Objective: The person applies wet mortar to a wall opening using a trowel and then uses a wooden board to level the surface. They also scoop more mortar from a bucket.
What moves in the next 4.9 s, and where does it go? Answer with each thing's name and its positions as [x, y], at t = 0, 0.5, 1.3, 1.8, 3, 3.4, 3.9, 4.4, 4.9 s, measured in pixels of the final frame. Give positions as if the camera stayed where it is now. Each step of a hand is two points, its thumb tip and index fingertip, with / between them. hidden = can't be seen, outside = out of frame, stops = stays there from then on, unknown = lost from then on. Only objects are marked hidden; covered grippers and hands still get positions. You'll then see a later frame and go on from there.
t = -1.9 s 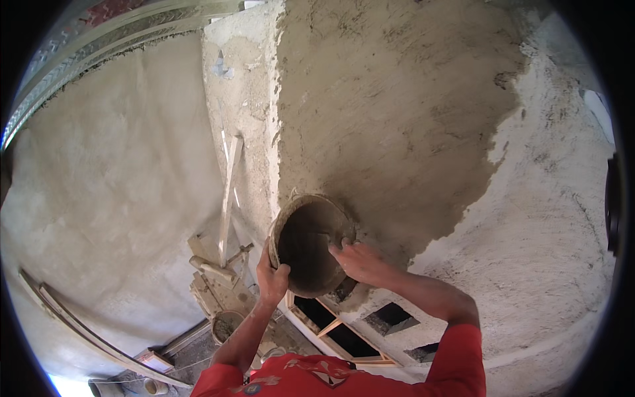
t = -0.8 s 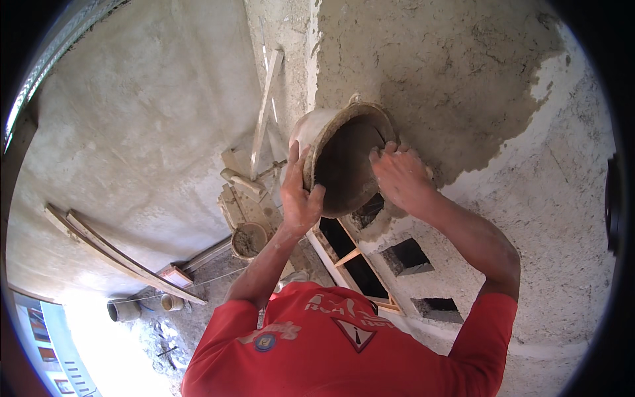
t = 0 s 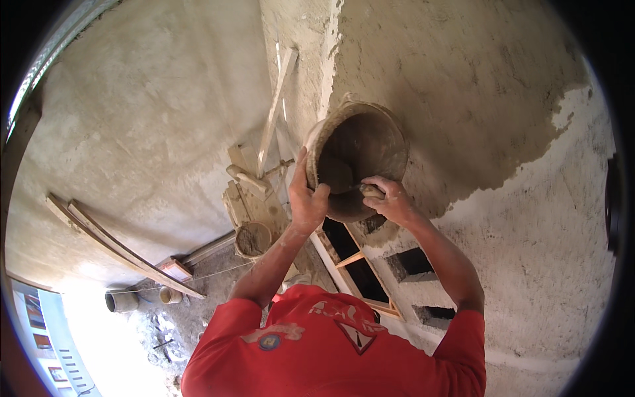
mortar-coated plastic bucket: [357, 161] [303, 109] [299, 144] [341, 155] [367, 163] stops
wooden-handled trowel: [352, 184] [350, 63] [500, 19] [360, 192] [391, 159] [397, 148] [391, 187] [387, 181] [392, 179]
left hand: [322, 185]/[310, 151] [274, 145]/[261, 120] [274, 172]/[266, 152] [309, 191]/[297, 162] [328, 184]/[323, 154] [331, 191]/[325, 151] [331, 196]/[319, 157] [339, 197]/[322, 160] [341, 198]/[325, 163]
right hand: [367, 200]/[364, 182] [402, 91]/[402, 60] [506, 42]/[516, 36] [365, 213]/[362, 201] [414, 186]/[393, 167] [423, 182]/[405, 162] [412, 209]/[399, 190] [396, 209]/[389, 188] [407, 202]/[398, 178]

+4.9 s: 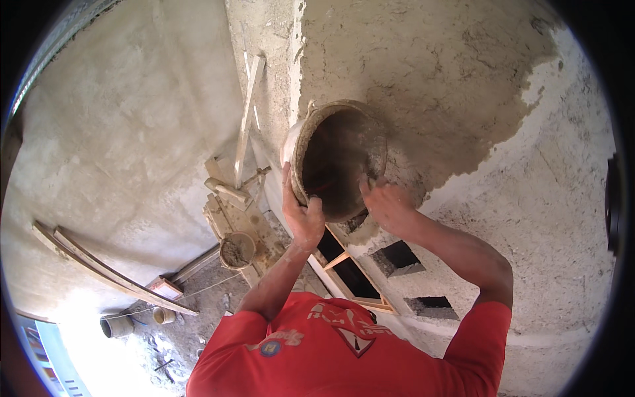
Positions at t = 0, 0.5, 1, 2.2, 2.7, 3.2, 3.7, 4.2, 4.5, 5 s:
mortar-coated plastic bucket: [336, 160] [341, 163] [337, 158] [343, 166] [337, 170] [292, 157] [275, 181] [273, 209] [306, 227] [305, 248]
wooden-handled trowel: [362, 176] [364, 191] [380, 212] [374, 170] [357, 202] [352, 143] [322, 22] [448, 41] [375, 213] [341, 242]
left hand: [312, 200]/[294, 167] [316, 202]/[297, 168] [301, 203]/[283, 168] [314, 205]/[308, 168] [311, 204]/[304, 165] [267, 195]/[251, 174] [257, 215]/[243, 195] [264, 235]/[255, 227] [294, 250]/[285, 245] [297, 267]/[290, 264]
right hand: [380, 197]/[369, 174] [381, 216]/[377, 199] [416, 240]/[398, 217] [385, 182]/[377, 171] [359, 205]/[348, 201] [377, 171]/[375, 139] outside [459, 61]/[457, 43] [376, 230]/[373, 212] [336, 249]/[330, 236]

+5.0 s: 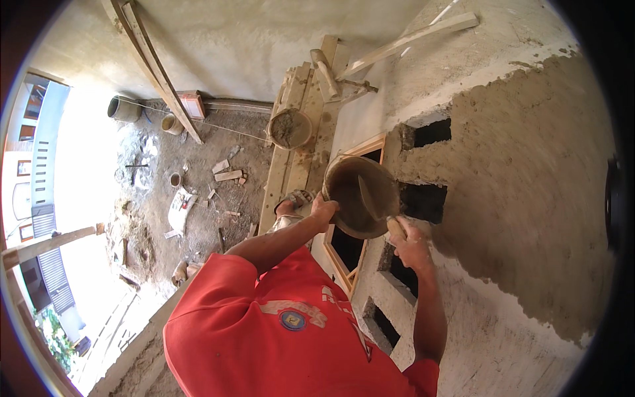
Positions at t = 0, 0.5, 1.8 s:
mortar-coated plastic bucket: [361, 197] [288, 172] [311, 169]
wooden-handled trowel: [380, 211] [326, 157] [316, 124]
left hand: [340, 206]/[335, 195] [276, 192]/[266, 186] [295, 179]/[288, 175]
right hand: [396, 236]/[400, 218] [338, 159]/[331, 156] [320, 297]/[321, 298]

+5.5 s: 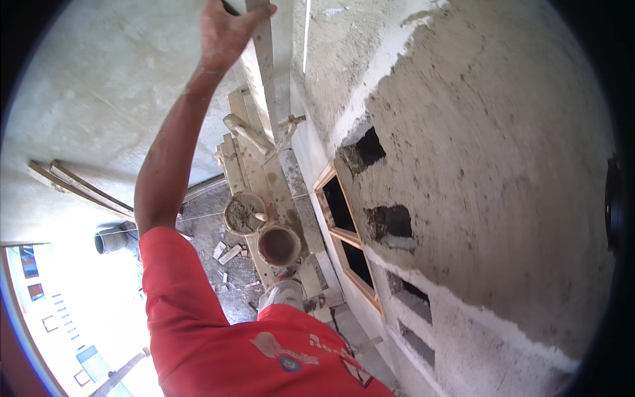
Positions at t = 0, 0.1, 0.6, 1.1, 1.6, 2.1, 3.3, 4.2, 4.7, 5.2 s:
long straight leveling board: [259, 65] [260, 66] [458, 212] [410, 348] [395, 316] [380, 265] [377, 211] [378, 206] [389, 210] [412, 221]
left hand: [270, 6]/outside outside [496, 382]/[540, 328] outside [357, 295]/[337, 275] [359, 220]/[359, 223] [370, 151]/[369, 153] [369, 138]/[370, 141] [385, 146]/[384, 148] [418, 164]/[416, 164]

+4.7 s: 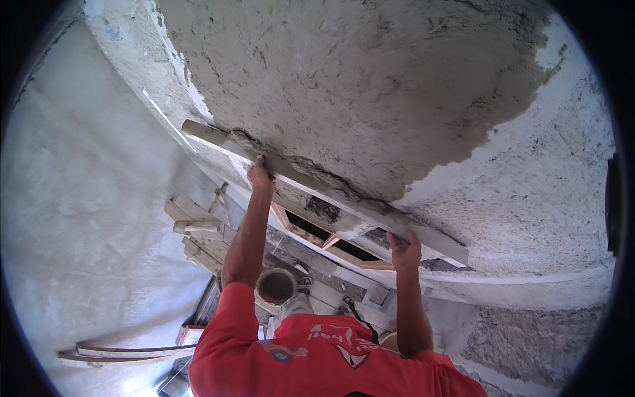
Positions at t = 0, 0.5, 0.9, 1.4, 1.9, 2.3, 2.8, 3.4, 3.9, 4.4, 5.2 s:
long straight leveling board: [325, 193] [346, 190] [376, 200] [386, 263] [386, 279] [351, 264] [318, 273] [374, 269] [316, 219] [297, 193] [309, 181]
left hand: [259, 155]/[263, 157] [274, 147]/[279, 148] [296, 162]/[301, 161] [321, 248]/[327, 243] [325, 278]/[334, 271] [295, 292]/[304, 280] [285, 305]/[295, 293] [306, 259]/[314, 257] [275, 196]/[277, 199] [252, 169]/[254, 170] [254, 152]/[257, 160]
right hand: [411, 230]/[406, 226] [444, 235]/[437, 229] [483, 247]/[475, 239] [492, 277]/[485, 270] [491, 270]/[483, 250] [392, 263]/[390, 255] [319, 295]/[320, 275] [463, 277]/[463, 258] [402, 258]/[394, 256] [369, 228]/[361, 228] [401, 235]/[396, 236]

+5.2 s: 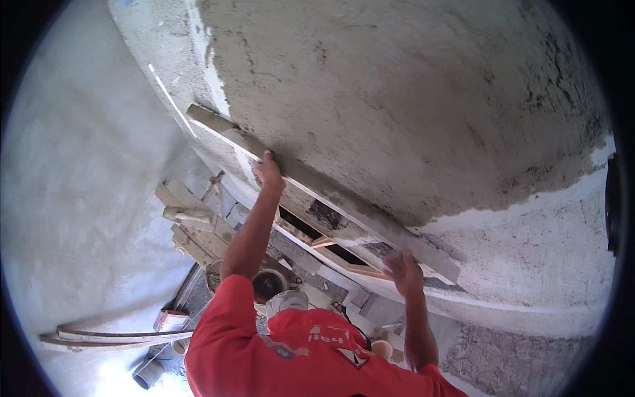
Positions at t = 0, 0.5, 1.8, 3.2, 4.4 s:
long straight leveling board: [323, 191] [319, 187] [338, 188] [401, 250] [357, 294]
left hand: [267, 150]/[267, 158] [269, 151]/[266, 159] [275, 145]/[277, 154] [340, 222]/[340, 219] [297, 291]/[305, 281]
right hand: [409, 257]/[403, 257] [459, 277]/[453, 276] [474, 278]/[468, 271] [525, 304]/[520, 295] [528, 271]/[536, 250]

